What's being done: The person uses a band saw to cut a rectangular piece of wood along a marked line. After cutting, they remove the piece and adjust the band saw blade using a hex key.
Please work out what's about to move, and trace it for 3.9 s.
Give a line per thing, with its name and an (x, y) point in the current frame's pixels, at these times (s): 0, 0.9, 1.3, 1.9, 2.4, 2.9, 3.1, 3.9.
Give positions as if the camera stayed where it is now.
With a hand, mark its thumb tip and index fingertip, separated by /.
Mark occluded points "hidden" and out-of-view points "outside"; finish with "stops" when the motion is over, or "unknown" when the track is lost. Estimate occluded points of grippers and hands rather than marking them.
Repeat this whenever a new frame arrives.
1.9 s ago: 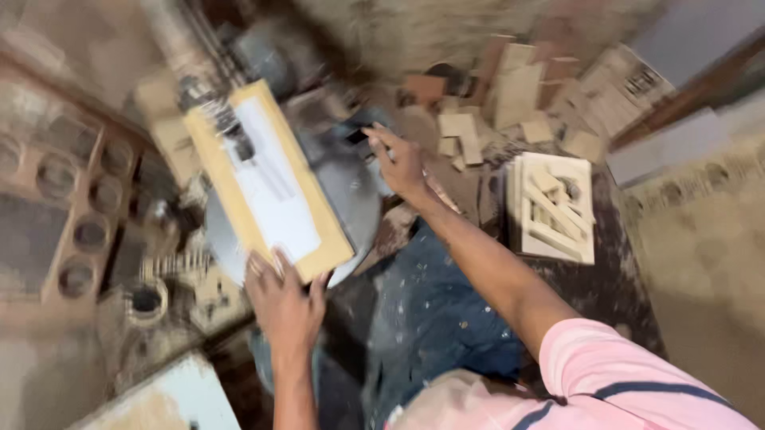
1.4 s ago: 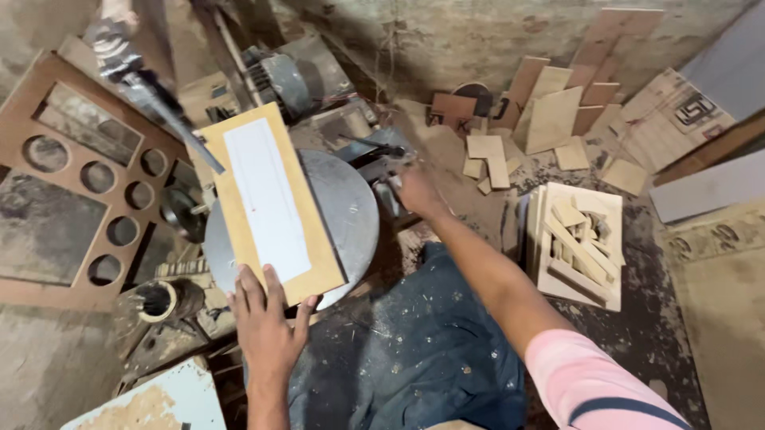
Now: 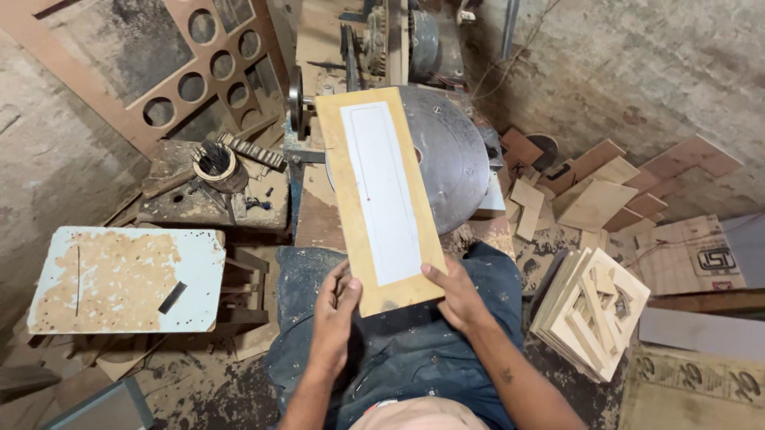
rectangular wooden board with white paper template: (381, 198) (380, 220) (360, 218) (157, 289) stops
left hand: (357, 283)/(351, 264) (346, 308)/(349, 292) (336, 340)/(330, 297) (189, 336)/(172, 316) (147, 340)/(142, 334) (178, 364)/(181, 358) (257, 343)/(262, 337) (250, 292)/(244, 289)
right hand: (423, 265)/(413, 254) (412, 305)/(404, 290) (395, 309)/(393, 298) (424, 317)/(419, 305) (464, 315)/(460, 305) (498, 284)/(497, 277) (496, 280)/(495, 273) (499, 290)/(515, 284)

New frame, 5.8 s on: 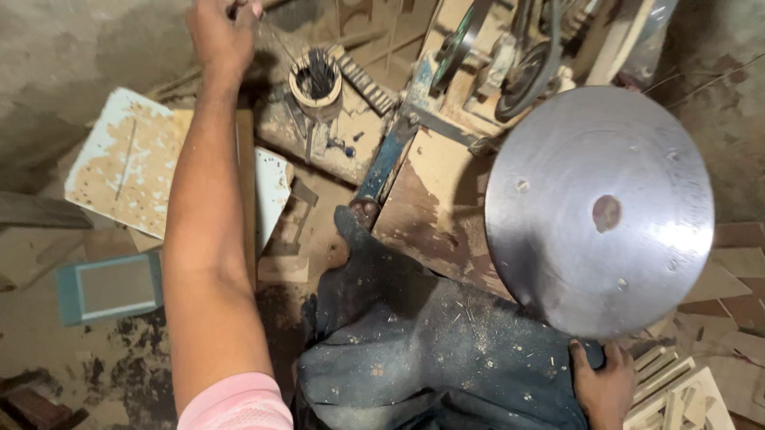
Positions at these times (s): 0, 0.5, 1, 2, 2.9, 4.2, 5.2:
long thin saw blade: (277, 42) (311, 112) (469, 362) (489, 369) (482, 369) (592, 298) (616, 249)
left hand: outside (291, 83)/(294, 79) (451, 298)/(452, 289) (476, 339)/(478, 321) (465, 323)/(467, 307) (462, 313)/(469, 309) (505, 201)/(499, 200)
right hand: (574, 344)/(598, 341) (554, 332)/(567, 321) (461, 377)/(447, 368) (467, 382)/(462, 367) (464, 413)/(455, 410) (553, 328)/(544, 330) (523, 218)/(521, 205)

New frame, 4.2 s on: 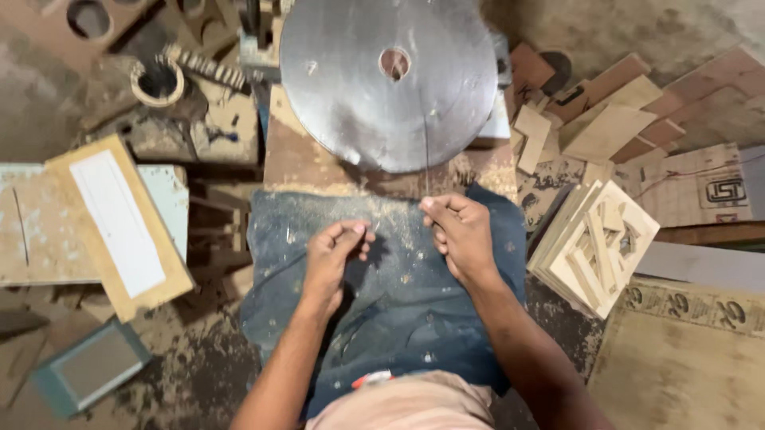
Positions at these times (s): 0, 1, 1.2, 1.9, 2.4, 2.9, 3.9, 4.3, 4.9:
long thin saw blade: (426, 155) (424, 111) stops
short broken saw blade piece: hidden hidden hidden hidden hidden (375, 108) (423, 76) stops
dark metal blade clamp with stem: hidden hidden hidden hidden (397, 195) (408, 251) (393, 303) (410, 294) (396, 296)
left hand: (360, 228)/(369, 224) (374, 125)/(371, 127) (370, 121)/(368, 124) (368, 96)/(369, 102) (318, 97)/(306, 88) (347, 133)/(338, 119) (307, 143)/(326, 134) (371, 155)/(368, 143) (219, 140)/(213, 149)
right hand: (428, 202)/(425, 208) (394, 132)/(391, 122) (392, 134)/(388, 125) (388, 119)/(383, 119) (388, 203)/(384, 209) (405, 286)/(399, 280) (392, 333)/(384, 330) (412, 325)/(403, 321) (403, 331)/(399, 330)

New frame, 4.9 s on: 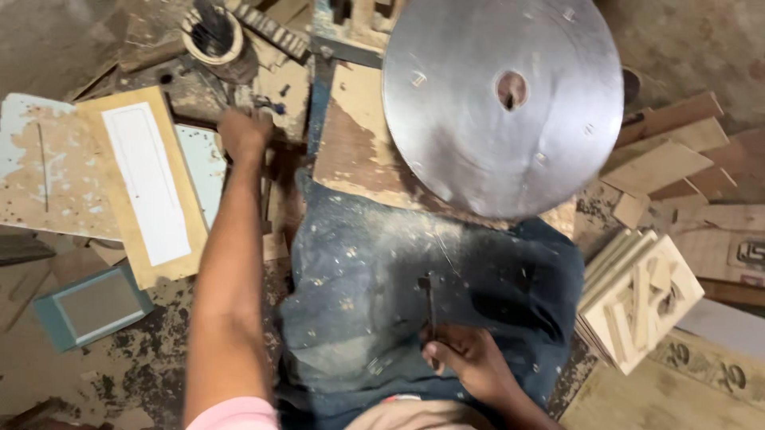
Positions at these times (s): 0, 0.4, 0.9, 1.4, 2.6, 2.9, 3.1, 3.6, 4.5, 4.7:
dark metal blade clamp with stem: (429, 308) (459, 305) (449, 296) (426, 278) (339, 310) (347, 303) (345, 303) (324, 322) (315, 362) (310, 363)
L-shaped steel hex key: hidden hidden hidden hidden (400, 308) (397, 334) (390, 335) hidden hidden (339, 355)
left hand: (270, 104)/(262, 112) (287, 87)/(286, 89) (295, 87)/(287, 86) (262, 142)/(287, 142) (354, 274)/(359, 287) (366, 277)/(364, 290) (363, 277)/(358, 294) (339, 296)/(344, 316) (321, 358)/(312, 356) (291, 352)/(301, 363)
right hand: (432, 347)/(427, 343) (455, 342)/(450, 339) (447, 332)/(444, 333) (424, 320)/(420, 313) (399, 283)/(392, 281) (385, 283)/(382, 305) (381, 283)/(378, 304) (352, 304)/(354, 328) (306, 368)/(324, 368) (326, 357)/(335, 360)

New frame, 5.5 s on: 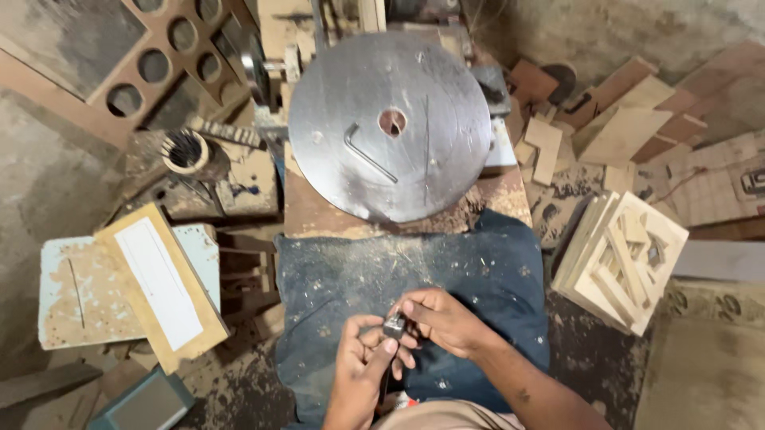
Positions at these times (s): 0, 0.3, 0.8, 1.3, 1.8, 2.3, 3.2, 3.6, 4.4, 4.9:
long thin saw blade: (428, 149) (428, 149) (428, 149) (428, 149) (428, 145) (462, 269) (448, 293) (445, 295) (428, 297) (426, 294)
dark metal blade clamp with stem: (392, 332) (419, 324) (421, 334) (416, 332) (419, 325) (408, 316) (416, 324) stops
left hand: (393, 339)/(387, 320) (414, 339)/(423, 335) (415, 345)/(428, 339) (409, 346)/(418, 345) (410, 338)/(420, 339) (405, 330)/(414, 328) (412, 337)/(420, 330) (416, 342)/(423, 337) (413, 340)/(420, 331) (414, 334)/(419, 326)
right hand: (404, 302)/(393, 316) (428, 305)/(418, 312) (430, 303)/(425, 321) (427, 306)/(424, 312) (436, 164)/(439, 161) (450, 260)/(449, 237) (442, 295)/(433, 280) (439, 299)/(430, 293) (426, 310)/(419, 299) (423, 309)/(416, 297)

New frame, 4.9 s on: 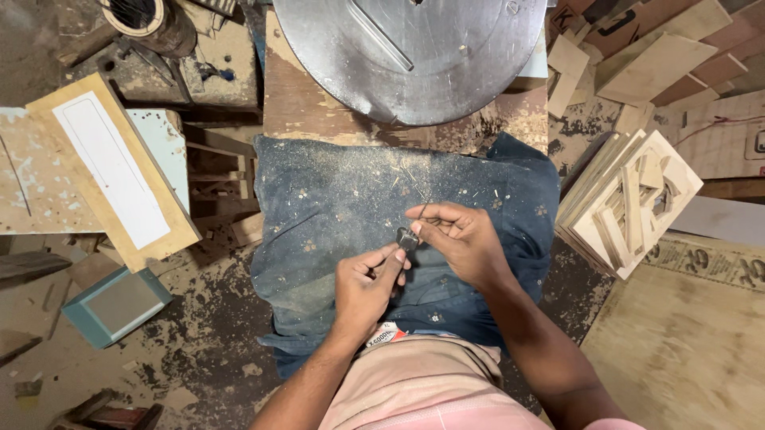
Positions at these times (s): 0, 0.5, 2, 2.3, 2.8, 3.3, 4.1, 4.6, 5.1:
long thin saw blade: (423, 213) (423, 208) hidden hidden hidden (358, 195) (426, 20) outside outside
dark metal blade clamp with stem: (405, 244) (404, 243) (409, 349) (367, 267) (332, 261) (364, 274) (394, 122) (395, 3) (396, 4)
L-shaped steel hex key: (378, 35) (378, 35) (378, 35) (373, 13) (417, 197) (394, 259) (441, 176) (453, 91) (462, 84)
left hand: (403, 253)/(409, 246) (401, 253)/(408, 246) (392, 352)/(407, 340) (354, 285)/(360, 279) (316, 243)/(342, 243) (352, 234)/(375, 247) (420, 91)/(416, 114) outside outside
right hand: (417, 228)/(411, 214) (415, 229)/(408, 215) (415, 323)/(417, 345) (375, 50)/(395, 37) (416, 195)/(427, 198) (400, 265)/(423, 253) (457, 175)/(446, 125) (442, 57)/(442, 49) (452, 92)/(469, 83)

